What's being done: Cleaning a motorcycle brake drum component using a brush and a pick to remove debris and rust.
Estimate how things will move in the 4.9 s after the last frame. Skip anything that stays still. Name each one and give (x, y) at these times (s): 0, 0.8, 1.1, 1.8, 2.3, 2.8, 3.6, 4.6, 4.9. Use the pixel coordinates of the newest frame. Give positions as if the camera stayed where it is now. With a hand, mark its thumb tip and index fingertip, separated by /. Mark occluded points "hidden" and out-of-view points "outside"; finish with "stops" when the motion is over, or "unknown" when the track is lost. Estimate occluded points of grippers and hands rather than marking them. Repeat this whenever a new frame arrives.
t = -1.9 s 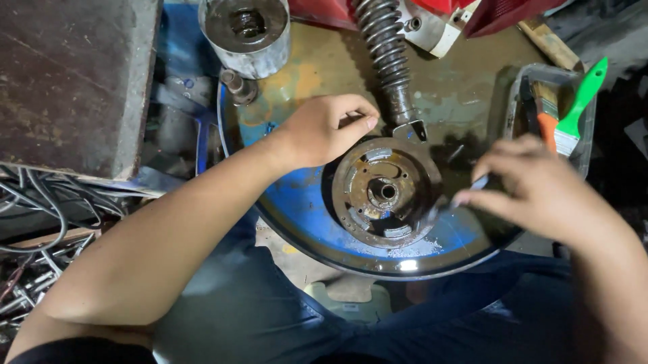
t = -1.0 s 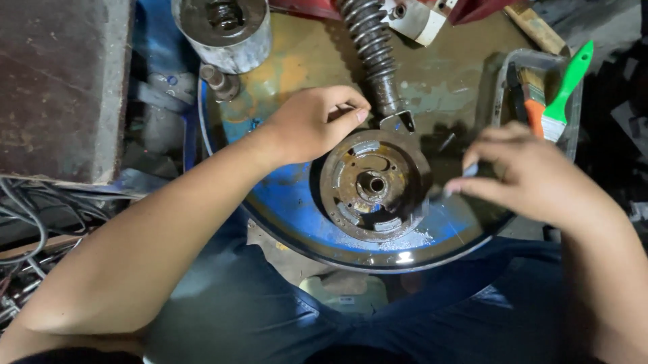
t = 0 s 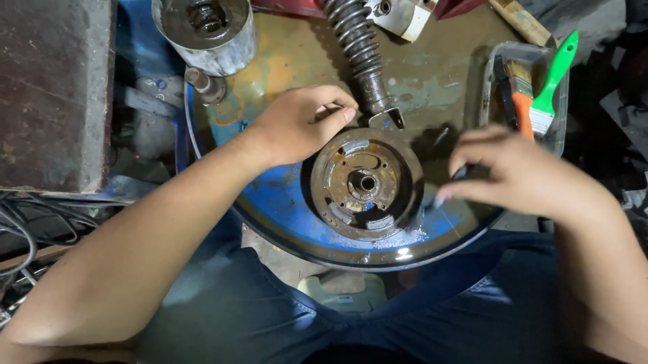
small dark scrubbing brush: (454, 182) (440, 180) (452, 165) (457, 164) (446, 173) (462, 141) (455, 167) (474, 139) (456, 165)
left hand: (350, 112)/(358, 116) (347, 109)/(357, 110) (346, 108)/(356, 108) (350, 108)/(360, 108) (369, 139)/(359, 140) (368, 112)/(345, 129) (357, 118)/(366, 111) stops
right hand: (447, 191)/(457, 176) (435, 187)/(446, 174) (443, 178)/(464, 158) (452, 176)/(469, 154) (441, 188)/(455, 170) (452, 155)/(478, 137) (448, 180)/(466, 161) (462, 154)/(484, 134) (447, 181)/(464, 167)

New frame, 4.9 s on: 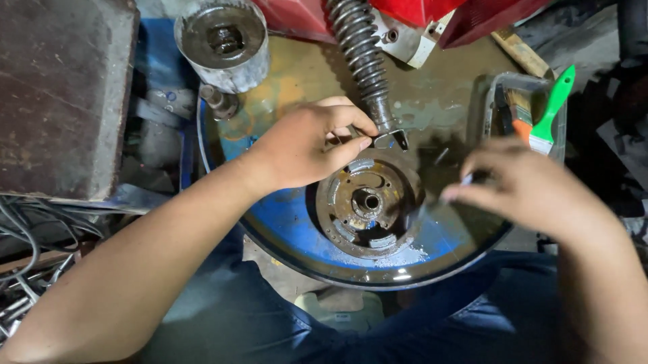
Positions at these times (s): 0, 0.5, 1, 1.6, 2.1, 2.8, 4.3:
small dark scrubbing brush: (457, 188) (460, 176) (448, 199) (467, 168) (448, 200) (455, 192) (451, 202)
right hand: (448, 203)/(465, 190) (445, 189)/(467, 174) (436, 213)/(449, 198) (463, 180)/(489, 160) (441, 209)/(454, 195) (445, 203)/(464, 186) (446, 218)/(460, 200)

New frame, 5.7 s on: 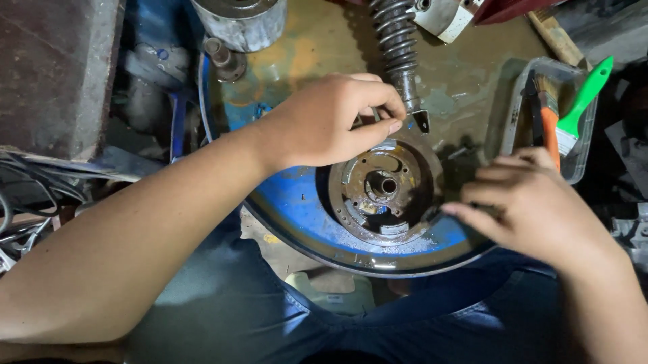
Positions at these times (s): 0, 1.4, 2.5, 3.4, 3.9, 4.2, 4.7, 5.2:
small dark scrubbing brush: (451, 206) (422, 232) (427, 227) (439, 222) (464, 199) (451, 205) (455, 197) (432, 219)
left hand: (397, 127)/(400, 124) (387, 156)/(386, 128) (369, 163)/(349, 151) (394, 152)/(379, 140) (376, 145)/(359, 150) (365, 152)/(357, 136) (377, 146)/(373, 137) (368, 154)/(358, 139)
right hand: (452, 217)/(466, 211) (421, 235)/(442, 230) (431, 224)/(448, 222) (436, 234)/(459, 231) (462, 210)/(480, 209) (450, 220)/(463, 216) (454, 204)/(475, 207) (432, 225)/(452, 223)

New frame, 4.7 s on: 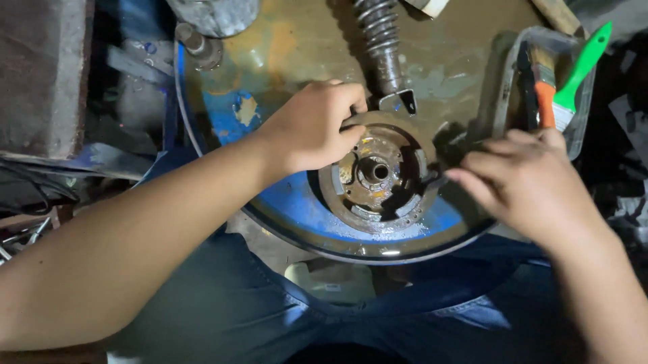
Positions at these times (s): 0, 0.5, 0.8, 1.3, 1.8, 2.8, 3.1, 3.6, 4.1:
small dark scrubbing brush: (446, 177) (423, 201) (443, 181) (421, 202) (420, 202) (432, 194) (437, 187) (435, 183) (409, 211)
left hand: (362, 128)/(358, 119) (354, 137)/(343, 122) (364, 132)/(357, 126) (348, 140)/(345, 134) (360, 136)/(355, 135) (360, 139)/(354, 134) (358, 138)/(354, 133) (344, 137)/(331, 132) (344, 137)/(336, 127)
right hand: (444, 184)/(467, 186) (422, 207)/(443, 204) (444, 188)/(460, 187) (424, 211)/(438, 205) (424, 211)/(440, 204) (433, 208)/(449, 201) (437, 203)/(452, 198) (437, 190)/(453, 186) (412, 212)/(432, 209)

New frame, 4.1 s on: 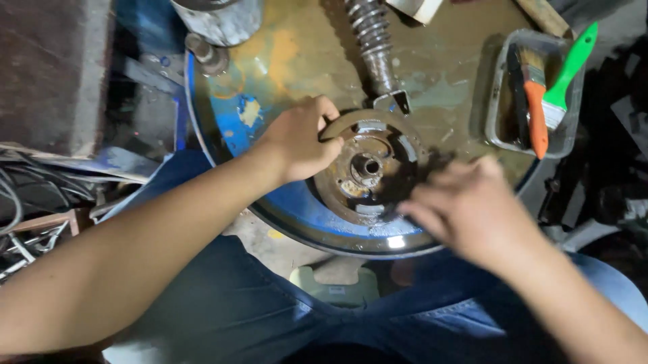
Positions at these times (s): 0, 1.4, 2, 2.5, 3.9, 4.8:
small dark scrubbing brush: (403, 207) (434, 139) (436, 136) (430, 144) (415, 131) (376, 123)
left hand: (340, 137)/(334, 128) (354, 127)/(350, 118) (355, 127)/(349, 122) (355, 128)/(351, 118) (356, 128)/(351, 114) (346, 96)/(347, 125)
right hand: (406, 208)/(426, 206) (434, 150)/(453, 148) (437, 149)/(456, 157) (430, 156)/(456, 165) (415, 139)/(434, 143) (375, 122)/(403, 135)

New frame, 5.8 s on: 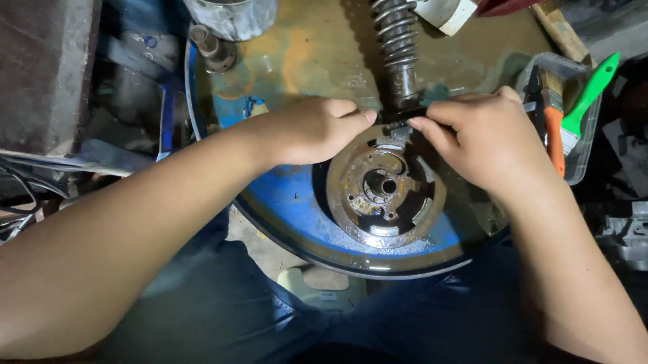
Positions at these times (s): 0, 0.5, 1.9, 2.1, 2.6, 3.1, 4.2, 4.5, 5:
small dark scrubbing brush: (413, 124) (360, 145) (455, 184) (441, 207) (437, 203) (450, 204) (441, 212) (435, 214) (417, 229)
left hand: (377, 109)/(338, 142) (383, 94)/(342, 162) (387, 93)/(348, 155) (393, 93)/(337, 153) (387, 88)/(368, 121) (392, 97)/(338, 127) (392, 101)/(341, 136) (391, 106)/(371, 123) (382, 135)/(363, 140)
right hand: (407, 130)/(430, 136) (351, 151)/(377, 159) (453, 187)/(469, 192) (439, 205)/(444, 203) (433, 215)/(449, 212) (441, 221)/(451, 220) (437, 222)/(448, 219) (426, 229)/(445, 232) (414, 233)/(446, 238)

